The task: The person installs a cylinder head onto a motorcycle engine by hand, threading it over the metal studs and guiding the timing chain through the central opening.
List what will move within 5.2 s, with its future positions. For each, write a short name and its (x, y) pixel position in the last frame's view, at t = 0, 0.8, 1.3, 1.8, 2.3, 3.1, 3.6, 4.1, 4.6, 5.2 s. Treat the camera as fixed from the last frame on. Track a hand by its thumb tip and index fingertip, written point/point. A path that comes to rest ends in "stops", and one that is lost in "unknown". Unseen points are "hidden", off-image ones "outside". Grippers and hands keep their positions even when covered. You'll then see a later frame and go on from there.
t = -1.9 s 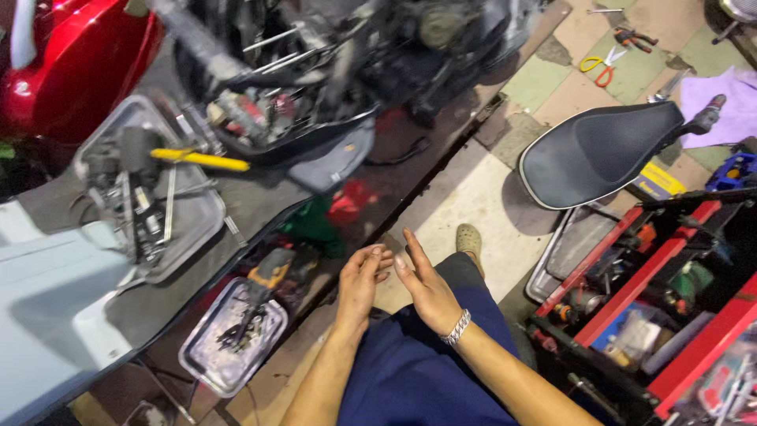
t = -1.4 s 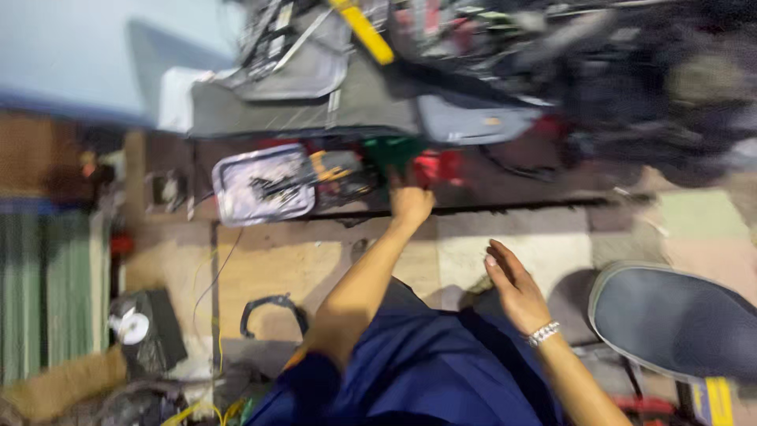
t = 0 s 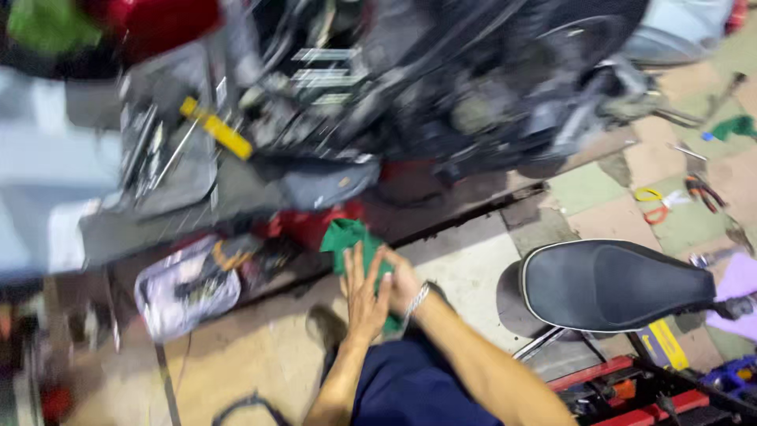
green cloth rag: (355, 251) (429, 220) (420, 199) (420, 199) (420, 199) (420, 199) (420, 199) (420, 199) hidden hidden
aluminium cylinder head: hidden hidden hidden (652, 101) (618, 95) outside outside outside (417, 310) (260, 224)
left hand: (387, 277)/(379, 251) (423, 221)/(423, 225) (477, 252)/(461, 246) outside (726, 191)/(710, 186) outside/(742, 214) outside outside/(650, 377) (406, 370)/(411, 288) (259, 284)/(309, 235)
right hand: (381, 249)/(362, 251) (429, 221)/(433, 228) (584, 245)/(577, 243) (655, 140)/(665, 130) (612, 121)/(607, 121) (748, 144)/(740, 136) outside outside/(705, 405) (513, 321)/(484, 253) (321, 263)/(322, 204)

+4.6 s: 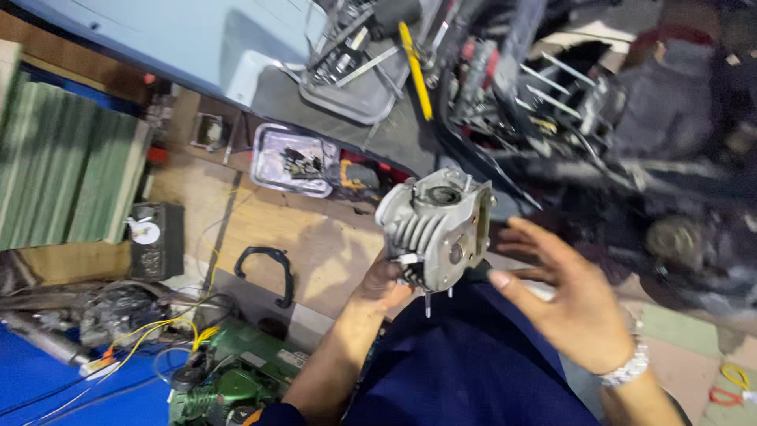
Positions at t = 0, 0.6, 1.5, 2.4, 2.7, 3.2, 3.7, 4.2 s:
aluminium cylinder head: (435, 232) (352, 110) (319, 133) (371, 75) (361, 81) (367, 72) (365, 92) (376, 94)
small metal dowel pin: hidden hidden hidden (360, 12) (342, 35) (342, 42) (443, 52) (493, 53)
left hand: (404, 269)/(437, 221) (325, 157)/(379, 141) (308, 200)/(336, 148) (360, 25)/(361, 8) (341, 44)/(340, 29) (339, 49)/(344, 35) (435, 53)/(440, 47) (486, 54)/(489, 51)
right hand: (500, 278)/(510, 221) (382, 164)/(405, 119) (333, 195)/(395, 141) (367, 140)/(435, 84) (359, 141)/(416, 91) (362, 127)/(426, 82) (353, 137)/(418, 82) (354, 139)/(401, 101)

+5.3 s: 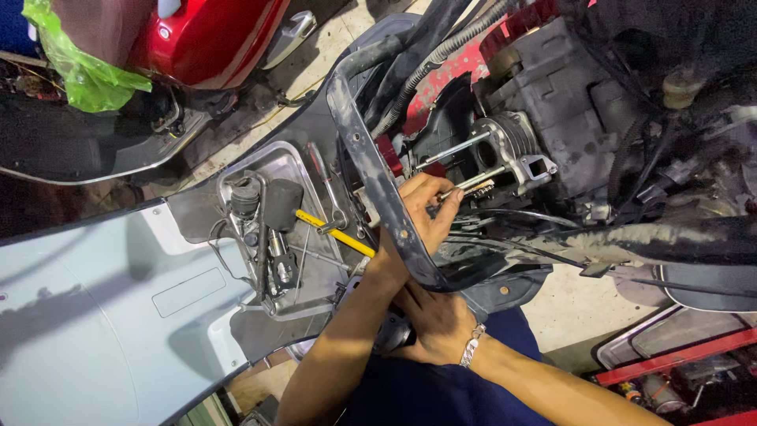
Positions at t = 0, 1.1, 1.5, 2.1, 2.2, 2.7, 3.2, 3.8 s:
aluminium cylinder head: (384, 322) (378, 290) (378, 287) (377, 286) (379, 281) (393, 286) (391, 334) (405, 360)
small metal dowel pin: (458, 188) (346, 314) hidden hidden hidden hidden hidden hidden
left hand: (461, 193)/(451, 188) (345, 320)/(339, 310) (351, 314)/(344, 314) (360, 302)/(341, 296) (361, 304)/(343, 288) (375, 309)/(340, 286) (370, 358)/(358, 321) (352, 394)/(346, 365)
right hand: (385, 352)/(392, 285) (395, 332)/(390, 250) (392, 329)/(389, 250) (396, 328)/(384, 258) (397, 321)/(391, 255) (412, 323)/(412, 262) (414, 372)/(405, 302) (427, 381)/(413, 339)

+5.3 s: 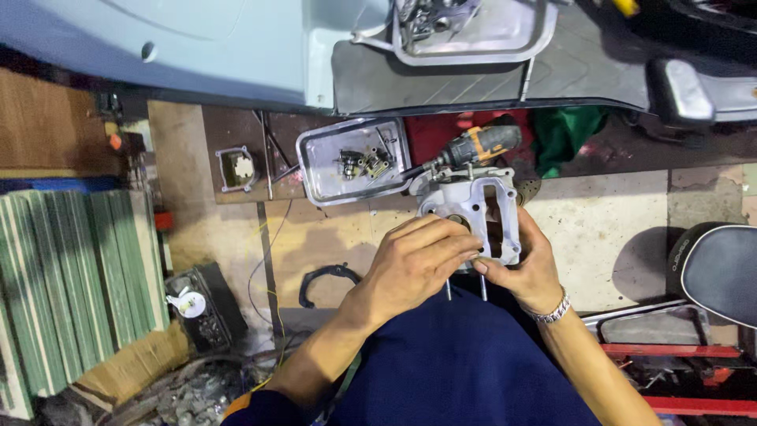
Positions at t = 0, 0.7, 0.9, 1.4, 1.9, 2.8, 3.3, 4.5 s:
aluminium cylinder head: (473, 217) (464, 209) (461, 209) (457, 214) (461, 210) outside outside outside
left hand: (465, 260)/(474, 243) (463, 259)/(464, 246) (459, 256)/(457, 243) (450, 251)/(403, 172) (479, 256)/(410, 153) outside outside outside
right hand: (475, 265)/(490, 206) (461, 263)/(495, 197) (459, 262)/(493, 198) (462, 261)/(488, 196) (476, 270)/(494, 188) outside outside outside

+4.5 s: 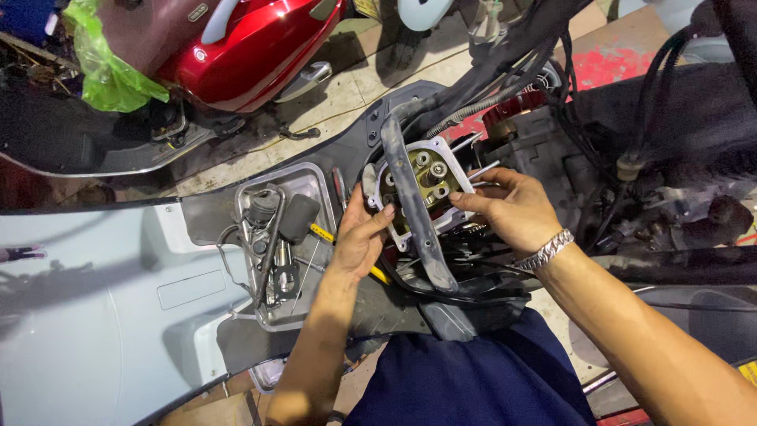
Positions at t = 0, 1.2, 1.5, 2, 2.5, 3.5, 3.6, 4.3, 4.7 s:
aluminium cylinder head: (420, 189) (419, 215) (427, 223) (412, 219) (408, 222) (422, 221) (421, 222) (423, 226) (430, 224)
left hand: (390, 210)/(381, 172) (431, 245)/(411, 166) (433, 259)/(439, 199) (422, 243)/(410, 181) (423, 255)/(418, 191) (441, 255)/(427, 175) stops
right hand: (456, 198)/(465, 184) (554, 384)/(525, 358) (568, 332)/(546, 331) (562, 233)/(544, 219) (503, 263)/(501, 267) (510, 270)/(499, 265) stops

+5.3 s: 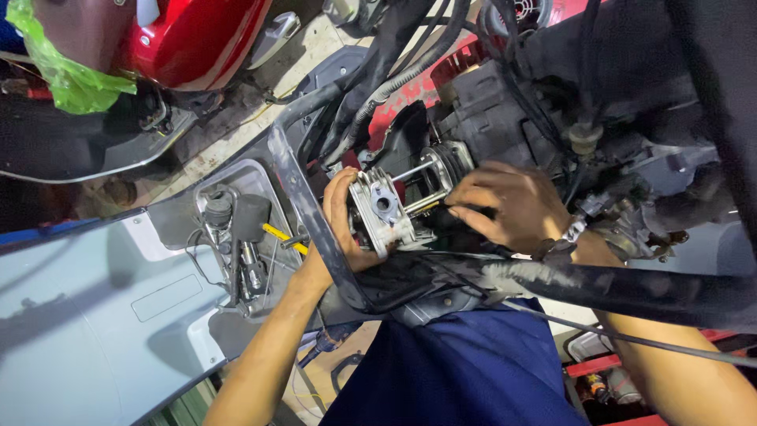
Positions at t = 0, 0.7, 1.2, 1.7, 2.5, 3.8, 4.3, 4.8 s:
aluminium cylinder head: (381, 211) (387, 209) (372, 204) (366, 202) stops
thin metal wire hook: (272, 267) (272, 267) (272, 267) (277, 256) (298, 260) hidden hidden hidden
timing chain: (431, 207) (431, 207) hidden hidden hidden (416, 208) (412, 212) (416, 218)
left hand: (390, 239)/(349, 173) (388, 253)/(346, 171) (350, 265)/(312, 206) (253, 318)/(245, 310) (224, 326)/(220, 319) (353, 239)/(348, 230) (350, 239)/(345, 232) (346, 248)/(340, 238)
right hand: (452, 210)/(452, 202) (445, 217)/(437, 196) (441, 223)/(429, 206) (548, 225)/(538, 209) (462, 290)/(468, 271) (459, 253)/(424, 220) (472, 241)/(423, 218) (461, 244)/(414, 220)

